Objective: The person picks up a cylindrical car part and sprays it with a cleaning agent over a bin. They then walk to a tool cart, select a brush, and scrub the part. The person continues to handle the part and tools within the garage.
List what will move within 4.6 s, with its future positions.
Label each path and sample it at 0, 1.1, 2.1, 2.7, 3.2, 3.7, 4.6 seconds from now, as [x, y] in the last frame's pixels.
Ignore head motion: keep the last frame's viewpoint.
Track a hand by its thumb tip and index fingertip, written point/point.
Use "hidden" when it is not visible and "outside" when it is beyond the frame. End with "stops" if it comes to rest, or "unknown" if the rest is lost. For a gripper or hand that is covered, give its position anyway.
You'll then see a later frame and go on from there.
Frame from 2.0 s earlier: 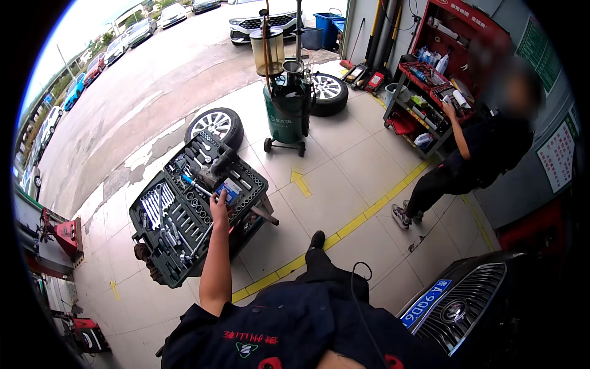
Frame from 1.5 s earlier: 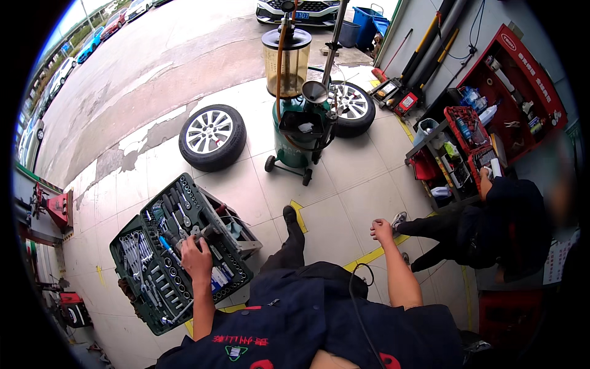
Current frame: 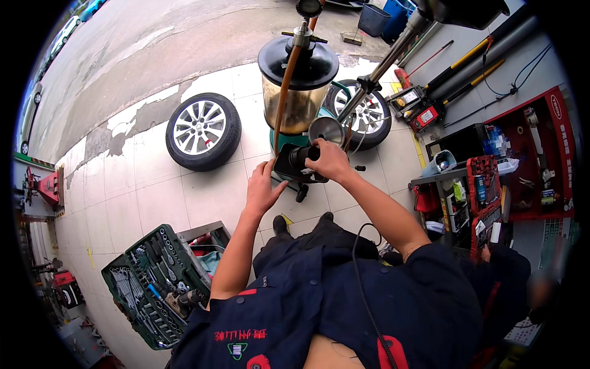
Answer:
black oil filter housing cap: [296, 160] [437, 103] [425, 23] outside outside outside outside
dark pleated oil filter cartridge: [312, 154] [450, 104] [432, 21] outside outside outside [391, 2]
left hand: [284, 183]/[272, 160] [437, 115]/[429, 100] [427, 31]/[417, 22] outside outside outside outside
right hand: [307, 161]/[316, 145] [452, 106]/[449, 101] [434, 22]/[430, 19] outside outside outside [389, 1]/[392, 2]

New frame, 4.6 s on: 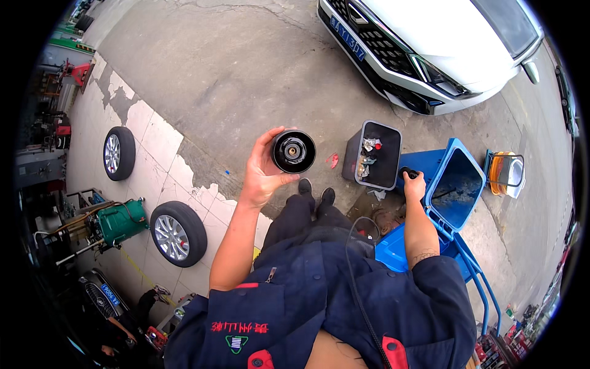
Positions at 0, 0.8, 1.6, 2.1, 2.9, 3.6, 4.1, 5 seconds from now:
black oil filter housing cap: [293, 151] [147, 274] [149, 268] [114, 232] [81, 198] [85, 217] [85, 229] [87, 285]
dark pleated oil filter cartridge: [409, 174] [211, 123] [40, 264] hidden hidden hidden hidden hidden
left hand: [300, 180]/[282, 127] [153, 277]/[143, 273] [145, 264]/[154, 274] [113, 226]/[116, 236] [80, 195]/[82, 201] [82, 212]/[87, 221] [82, 226]/[88, 233] [85, 280]/[89, 289]
right hand: [405, 172]/[418, 174] [208, 126]/[220, 114] [45, 269]/[40, 263] [43, 250]/[39, 252] [116, 125]/[121, 122] [89, 181]/[91, 180] [93, 192]/[95, 190] [98, 234]/[99, 232]

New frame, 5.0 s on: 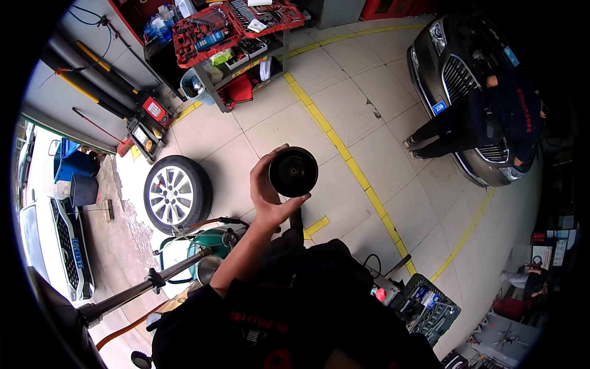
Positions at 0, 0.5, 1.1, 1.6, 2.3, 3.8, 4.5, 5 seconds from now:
black oil filter housing cap: [293, 172] [176, 116] [157, 156] [122, 138] [78, 146] [54, 170] stops
blue aerosol cleaner can: [210, 41] [210, 41] [210, 41] [218, 38] [76, 78] [44, 152] stops
left hand: [308, 197]/[270, 153] [187, 127]/[156, 111] [168, 150]/[148, 166] [130, 135]/[115, 144] [82, 141]/[74, 152] [56, 169]/[52, 171] stops
right hand: [357, 265]/[354, 267] [328, 117]/[329, 115] [236, 33]/[242, 43] [243, 25]/[256, 34] [90, 71]/[92, 63] [48, 156]/[45, 156] [49, 161]/[45, 162] [49, 162]/[45, 163]

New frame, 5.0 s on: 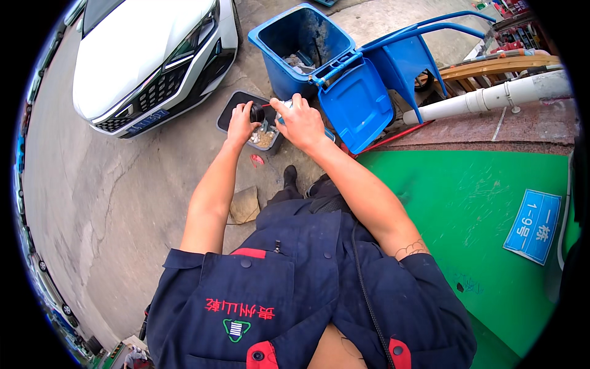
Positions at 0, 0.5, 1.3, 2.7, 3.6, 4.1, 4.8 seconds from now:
blue aerosol cleaner can: [297, 118] [302, 121] [298, 123] [300, 132] [301, 133] [299, 132] [295, 135]
left hand: [258, 126]/[250, 101] [260, 127]/[253, 102] [256, 127]/[247, 104] [262, 128]/[250, 107] [250, 108]/[243, 120] stops
right hand: [279, 123]/[273, 102] [281, 126]/[274, 104] [275, 128]/[267, 106] [273, 129]/[262, 117] [272, 133]/[263, 114] [274, 131]/[264, 111] [268, 132]/[258, 117]

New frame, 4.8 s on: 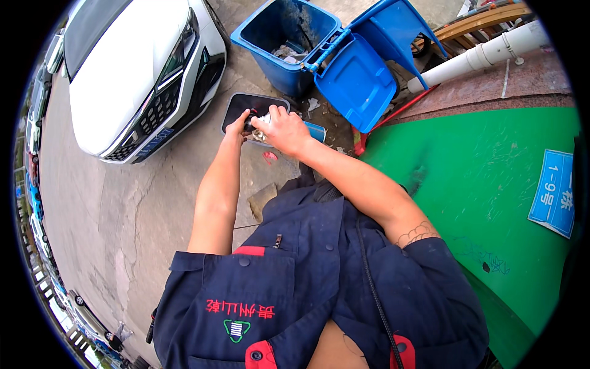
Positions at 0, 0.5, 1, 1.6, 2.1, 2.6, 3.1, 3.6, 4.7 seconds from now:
black oil filter housing cap: [250, 122] [247, 122] [247, 123] [249, 123] [250, 124] [243, 118] [244, 116] [238, 104] [233, 100]
blue aerosol cleaner can: [297, 128] [298, 129] [300, 126] [299, 125] [299, 124] [287, 103] [290, 95] [283, 86] [273, 80]
left hand: [250, 111]/[249, 123] [249, 112]/[246, 125] [247, 114]/[243, 128] [249, 114]/[245, 129] [251, 114]/[246, 127] [251, 118]/[237, 114] [249, 125]/[236, 108] [241, 115]/[228, 95] [238, 111]/[223, 92]
right hand: [268, 131]/[254, 119] [271, 132]/[259, 115] [273, 128]/[262, 111] [271, 125]/[258, 111] [271, 129]/[258, 111] [280, 112]/[275, 90] [281, 106]/[275, 85] [276, 94]/[271, 73] [267, 89]/[261, 68]

